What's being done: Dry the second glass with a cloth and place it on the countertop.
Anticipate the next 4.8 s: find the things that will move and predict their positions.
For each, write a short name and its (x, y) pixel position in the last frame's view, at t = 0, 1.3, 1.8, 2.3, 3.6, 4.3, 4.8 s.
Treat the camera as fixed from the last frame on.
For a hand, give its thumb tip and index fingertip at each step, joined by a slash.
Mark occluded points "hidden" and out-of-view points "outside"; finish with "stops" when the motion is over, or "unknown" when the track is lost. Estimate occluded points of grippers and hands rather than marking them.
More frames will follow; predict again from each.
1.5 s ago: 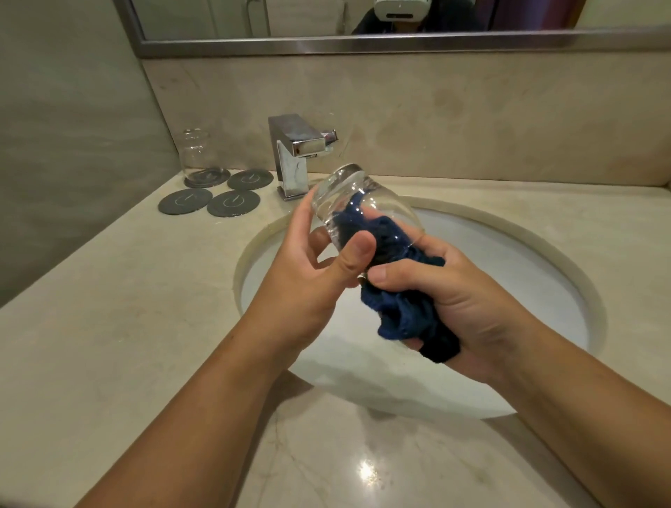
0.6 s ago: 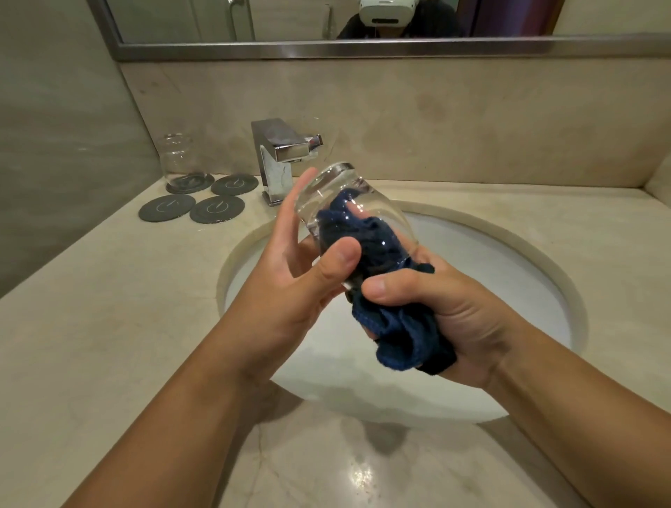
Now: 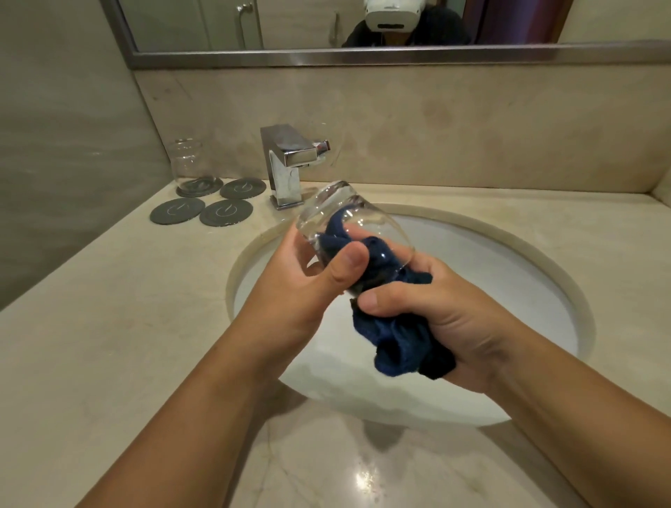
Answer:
clear drinking glass: (354, 235) (364, 224) (358, 231) (352, 238) (355, 239) (351, 241) (335, 224)
dark blue cloth: (391, 305) (398, 292) (398, 297) (388, 303) (388, 311) (392, 310) (404, 284)
left hand: (377, 248)/(350, 220) (384, 253)/(341, 206) (373, 247)/(354, 223) (374, 243)/(342, 217) (374, 255)/(327, 205) (381, 247)/(354, 231) (354, 246)/(346, 220)
right hand: (356, 310)/(329, 238) (380, 298)/(350, 244) (364, 307)/(340, 241) (352, 304)/(329, 244) (346, 314)/(321, 240) (362, 314)/(327, 247) (392, 286)/(348, 231)

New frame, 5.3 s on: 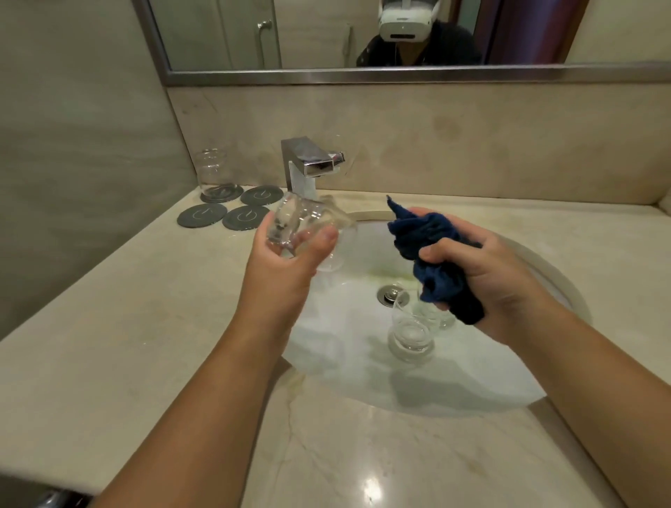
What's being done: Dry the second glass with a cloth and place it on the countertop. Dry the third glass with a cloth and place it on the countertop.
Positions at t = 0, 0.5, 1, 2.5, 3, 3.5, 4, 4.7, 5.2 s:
clear drinking glass: (311, 230) (316, 234) (247, 189) (259, 174) stops
dark blue cloth: (436, 259) (399, 248) (316, 241) (302, 239) (317, 241) (436, 254) (461, 256) (464, 248) (453, 268)
clear drinking glass: (413, 327) (413, 327) (413, 327) (413, 327) (413, 327) (413, 327) (412, 322) (411, 279) (420, 279)
left hand: (346, 227)/(297, 197) (347, 253)/(282, 181) (272, 198)/(222, 161) (278, 183)/(240, 155) (264, 180)/(235, 154) (335, 260)/(321, 223) (426, 332)/(404, 279) (429, 305)/(421, 249) (436, 313)/(429, 226)
right hand: (421, 259)/(400, 218) (385, 256)/(385, 182) (305, 246)/(292, 213) (295, 247)/(284, 222) (309, 249)/(296, 221) (425, 262)/(416, 236) (453, 259)/(446, 236) (456, 244)/(455, 223) (409, 264)/(423, 231)

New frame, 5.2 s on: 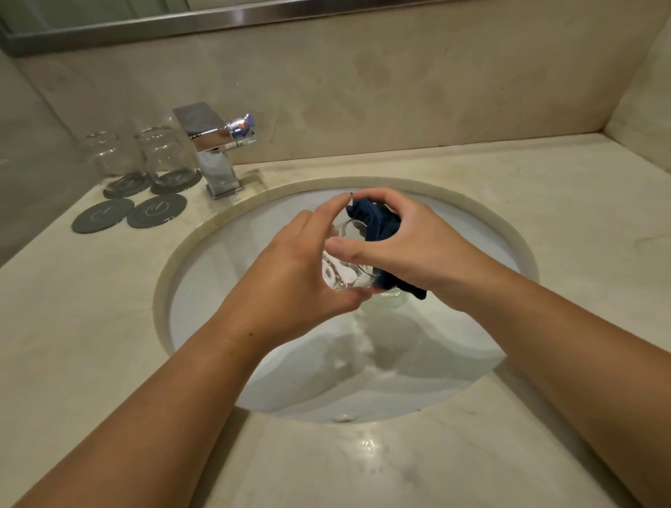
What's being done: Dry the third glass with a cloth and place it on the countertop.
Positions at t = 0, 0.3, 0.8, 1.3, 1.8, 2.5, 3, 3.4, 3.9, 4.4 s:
dark blue cloth: (382, 239) (390, 251) (389, 239) (407, 220) (374, 220) (377, 230) (362, 236) (350, 229) (359, 239) (355, 215)
clear drinking glass: (348, 257) (344, 252) (331, 220) (309, 223) (320, 241) (328, 236) (310, 216) (303, 210) (309, 207) (310, 201)
left hand: (369, 293)/(350, 192) (379, 288)/(340, 183) (325, 231)/(338, 236) (315, 218)/(304, 214) (342, 262)/(322, 213) (350, 260)/(326, 203) (329, 220)/(317, 198) (328, 195)/(314, 204) (303, 176)/(300, 188) (321, 202)/(301, 181)
right hand: (326, 243)/(346, 199) (339, 235)/(349, 206) (362, 190)/(351, 202) (398, 196)/(387, 183) (362, 202)/(346, 175) (366, 190)/(337, 183) (356, 193)/(324, 181) (349, 195)/(329, 145) (353, 200)/(341, 160) (355, 187)/(354, 107)

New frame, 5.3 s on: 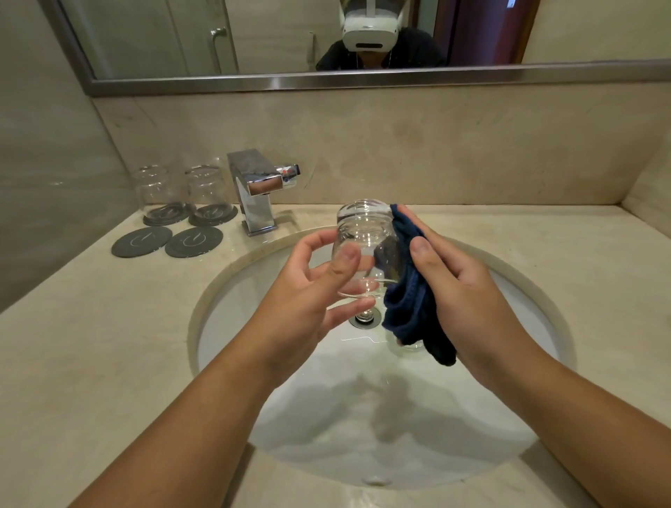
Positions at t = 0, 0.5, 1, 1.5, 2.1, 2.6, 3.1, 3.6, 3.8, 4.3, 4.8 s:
dark blue cloth: (412, 290) (402, 275) (411, 288) (414, 289) (404, 284) (403, 283) (410, 286) (409, 284) (413, 287) (402, 279) (420, 284)
clear drinking glass: (367, 247) (361, 250) (367, 236) (366, 238) (366, 233) (364, 238) (368, 236) (368, 228) (370, 233) (359, 235) (376, 228)
left hand: (363, 247)/(345, 235) (382, 259)/(370, 225) (365, 237)/(352, 224) (366, 256)/(356, 233) (366, 254)/(354, 228) (377, 243)/(360, 221) (362, 246)/(346, 229) (364, 243)/(355, 230) (371, 245)/(351, 231) (366, 252)/(343, 229) (361, 246)/(346, 221)
right hand: (412, 242)/(392, 206) (399, 256)/(390, 204) (408, 248)/(398, 204) (411, 245)/(393, 207) (409, 244)/(401, 195) (403, 252)/(399, 197) (413, 247)/(401, 201) (415, 243)/(405, 197) (418, 244)/(405, 204) (403, 252)/(393, 202) (427, 240)/(411, 200)

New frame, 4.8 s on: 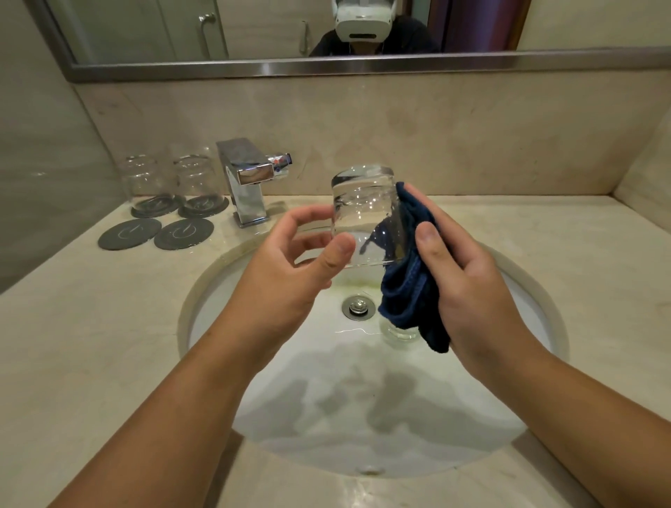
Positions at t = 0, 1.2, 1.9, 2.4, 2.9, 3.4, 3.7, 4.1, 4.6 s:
dark blue cloth: (413, 272) (408, 271) (395, 279) (407, 281) (415, 283) (405, 276) (419, 277) (413, 272) (421, 271)
clear drinking glass: (368, 216) (367, 222) (350, 236) (360, 233) (366, 224) (361, 229) (369, 224) (368, 225) (377, 225)
left hand: (353, 233)/(338, 210) (367, 252)/(342, 209) (367, 250)/(330, 217) (359, 240)/(338, 214) (366, 242)/(350, 223) (361, 250)/(344, 216) (346, 248)/(341, 214) (364, 237)/(348, 210) (348, 248)/(357, 215)
right hand: (420, 228)/(404, 187) (417, 228)/(402, 186) (393, 243)/(383, 191) (409, 234)/(391, 197) (418, 227)/(389, 206) (409, 233)/(393, 194) (421, 223)/(394, 202) (416, 229)/(403, 188) (426, 223)/(407, 192)

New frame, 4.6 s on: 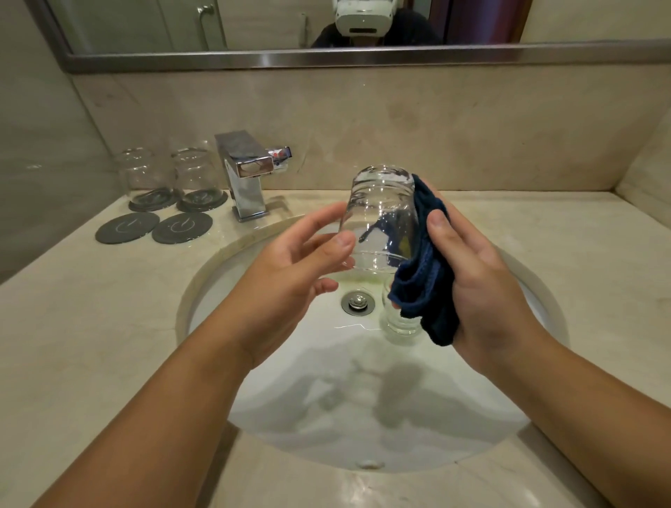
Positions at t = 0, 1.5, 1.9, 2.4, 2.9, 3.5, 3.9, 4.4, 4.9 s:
dark blue cloth: (423, 266) (426, 268) (408, 268) (416, 271) (424, 276) (425, 270) (421, 266) (419, 272) (395, 264)
clear drinking glass: (379, 219) (380, 217) (367, 229) (375, 231) (374, 231) (377, 229) (379, 230) (365, 247) (322, 228)
left hand: (349, 242)/(358, 209) (361, 221)/(353, 206) (375, 235)/(356, 220) (356, 232)/(353, 215) (349, 229)/(367, 232) (359, 231)/(365, 229) (365, 231)/(356, 221) (355, 238)/(361, 234) (326, 206)/(322, 212)
right hand: (428, 217)/(409, 186) (433, 215)/(410, 187) (413, 224)/(400, 180) (421, 223)/(405, 188) (423, 220)/(391, 208) (426, 215)/(401, 191) (425, 220)/(411, 183) (415, 223)/(398, 193) (380, 265)/(378, 232)

